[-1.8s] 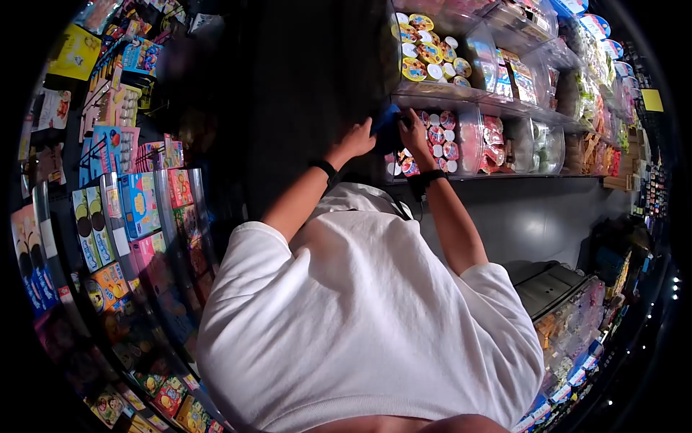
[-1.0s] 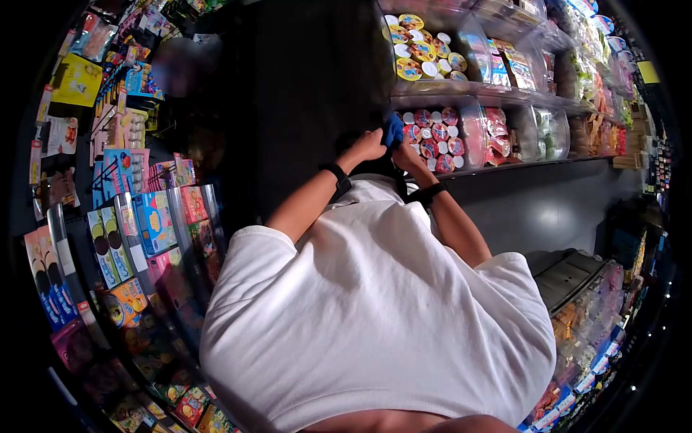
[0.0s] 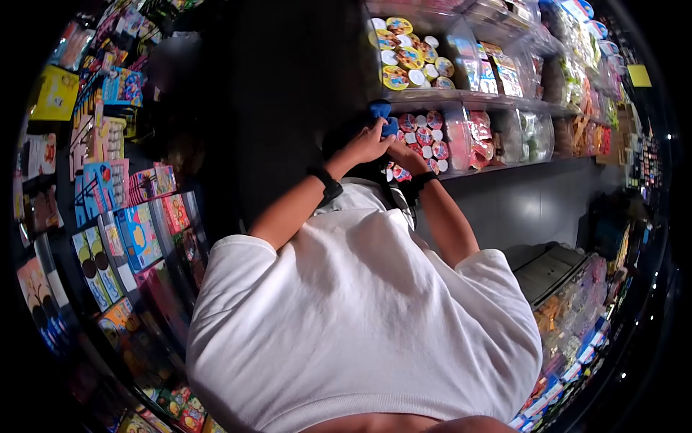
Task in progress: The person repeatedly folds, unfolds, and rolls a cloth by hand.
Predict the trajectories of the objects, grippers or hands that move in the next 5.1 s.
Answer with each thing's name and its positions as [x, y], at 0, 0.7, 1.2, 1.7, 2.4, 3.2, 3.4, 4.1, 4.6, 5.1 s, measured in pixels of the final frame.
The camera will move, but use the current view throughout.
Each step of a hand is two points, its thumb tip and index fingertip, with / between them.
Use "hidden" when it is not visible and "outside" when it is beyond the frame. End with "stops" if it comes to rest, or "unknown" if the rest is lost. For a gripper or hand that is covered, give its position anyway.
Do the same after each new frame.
blue cloth: [384, 118] [381, 124] [369, 148] [379, 158] [419, 176] [462, 177] [443, 180] [460, 190] [449, 177] [476, 173]
left hand: [394, 138]/[384, 123] [402, 166]/[382, 133] [382, 189]/[370, 154] [373, 185]/[364, 169] [403, 200]/[399, 191] [444, 189]/[440, 176] [422, 190]/[426, 170] [451, 188]/[448, 175] [439, 170]/[434, 159] [474, 159]/[482, 149]
right hand: [376, 139]/[368, 138] [379, 163]/[373, 152] [374, 155]/[374, 150] [387, 164]/[388, 159] [432, 193]/[430, 180] [466, 192]/[466, 179] [453, 197]/[451, 178] [468, 209]/[464, 198] [472, 172]/[465, 170] [468, 194]/[474, 187]

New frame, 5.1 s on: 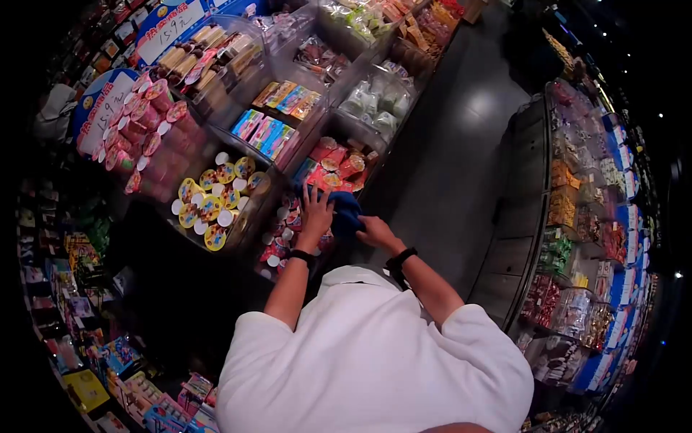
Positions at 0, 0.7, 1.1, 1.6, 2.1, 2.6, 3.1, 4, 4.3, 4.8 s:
blue cloth: [345, 211] [330, 225] [394, 288] [435, 371] [484, 370] [525, 379] [528, 380] [554, 391] [552, 391] [574, 400]
left hand: [332, 204]/[329, 189] [320, 203]/[318, 193] [393, 285]/[386, 277] [427, 376]/[437, 365] [482, 359]/[480, 354] [514, 381]/[518, 379] [519, 384]/[526, 378] [551, 391]/[562, 385] [547, 392]/[558, 389] [580, 401]/[583, 395]
right hand: [357, 234]/[358, 221] [328, 263]/[328, 244] [395, 309]/[402, 292] [424, 375]/[426, 372] [489, 380]/[492, 379] [523, 380]/[528, 378] [527, 386]/[529, 382] [545, 398]/[553, 393] [543, 398]/[549, 393] [566, 400]/[567, 398]

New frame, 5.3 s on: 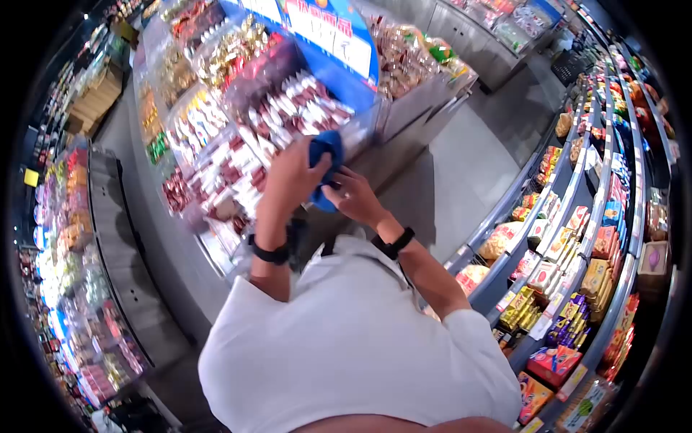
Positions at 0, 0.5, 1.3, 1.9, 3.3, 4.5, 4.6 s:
blue cloth: [328, 159] [367, 126] [317, 204] [380, 153] [258, 268] [237, 309] [238, 320]
left hand: [329, 156]/[312, 138] [354, 143]/[347, 123] [317, 224]/[307, 212] [372, 176]/[374, 167] [269, 280]/[253, 270] [246, 322]/[247, 322] [246, 330]/[247, 329]
right hand: [330, 183]/[331, 176] [369, 145]/[368, 138] [332, 210]/[332, 201] [384, 169]/[385, 165] [275, 271]/[269, 266] [243, 312]/[245, 306] [242, 319]/[245, 313]

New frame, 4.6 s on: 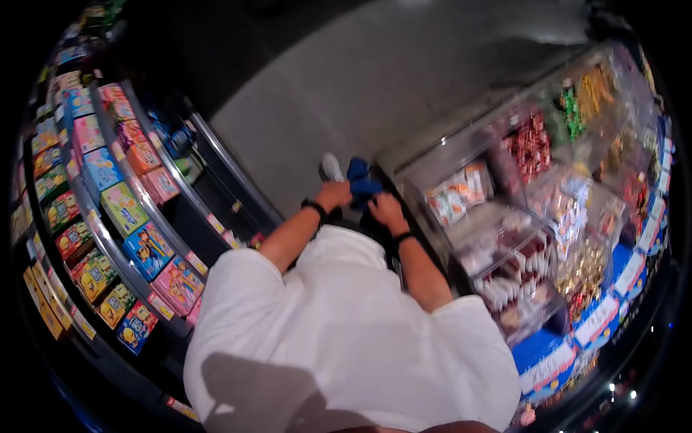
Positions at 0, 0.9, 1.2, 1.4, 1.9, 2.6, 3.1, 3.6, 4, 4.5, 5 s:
blue cloth: [361, 182] [288, 60] [271, 12] outside outside outside outside outside outside outside outside
left hand: [349, 195]/[345, 188] [265, 82]/[262, 82] [245, 25]/[236, 28] outside outside outside outside outside outside outside outside
right hand: [369, 201]/[374, 200] [315, 49]/[309, 38] [304, 5]/[303, 1] outside outside unknown

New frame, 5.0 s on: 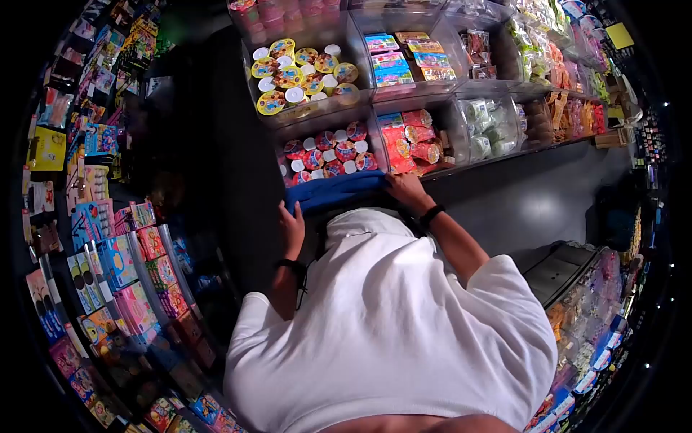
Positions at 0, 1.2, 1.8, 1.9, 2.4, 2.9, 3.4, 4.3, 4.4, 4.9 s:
blue cloth: [334, 191] [417, 110] [421, 126] [417, 114] [425, 36] [401, 19] [390, 20] [411, 32] [416, 42] [408, 28]
left hand: [298, 203]/[284, 200] [369, 107]/[364, 115] [373, 131]/[367, 133] [372, 115]/[367, 121] [399, 37]/[369, 34] [364, 12]/[344, 11] [352, 17]/[343, 14] [361, 25]/[356, 20] [369, 33]/[366, 27] [369, 23]/[363, 19]
right hand: [384, 187]/[389, 180] [461, 103]/[455, 94] [465, 116]/[459, 105] [460, 108]/[455, 97] [476, 47]/[468, 31] [454, 24]/[443, 15] [444, 18]/[443, 14] [464, 41]/[461, 37] [469, 55]/[466, 50] [457, 30]/[454, 27]

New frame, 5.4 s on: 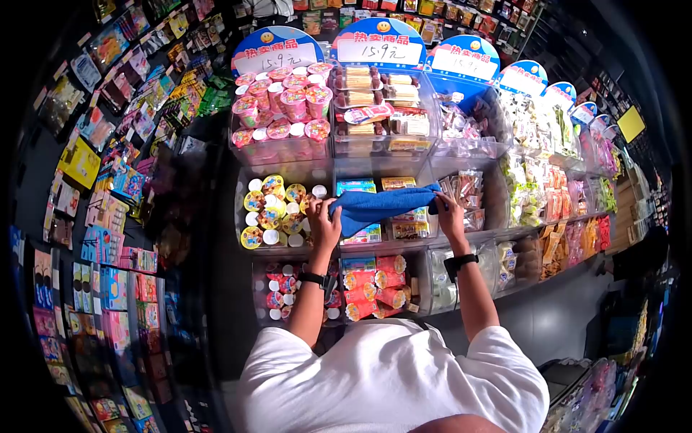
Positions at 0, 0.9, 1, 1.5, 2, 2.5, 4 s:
blue cloth: [383, 205] [423, 213] [449, 203] [479, 174] [469, 180] [477, 204] [499, 262]
left hand: [340, 206]/[334, 199] [382, 202]/[373, 197] [410, 193]/[404, 187] [444, 170]/[448, 163] [430, 178]/[434, 171] [438, 199]/[442, 194] [501, 282]/[499, 258]
right hand: [437, 197]/[437, 191] [462, 208]/[459, 207] [486, 200]/[483, 196] [507, 179]/[506, 173] [501, 183]/[502, 176] [513, 204]/[510, 197] [502, 268]/[501, 254]

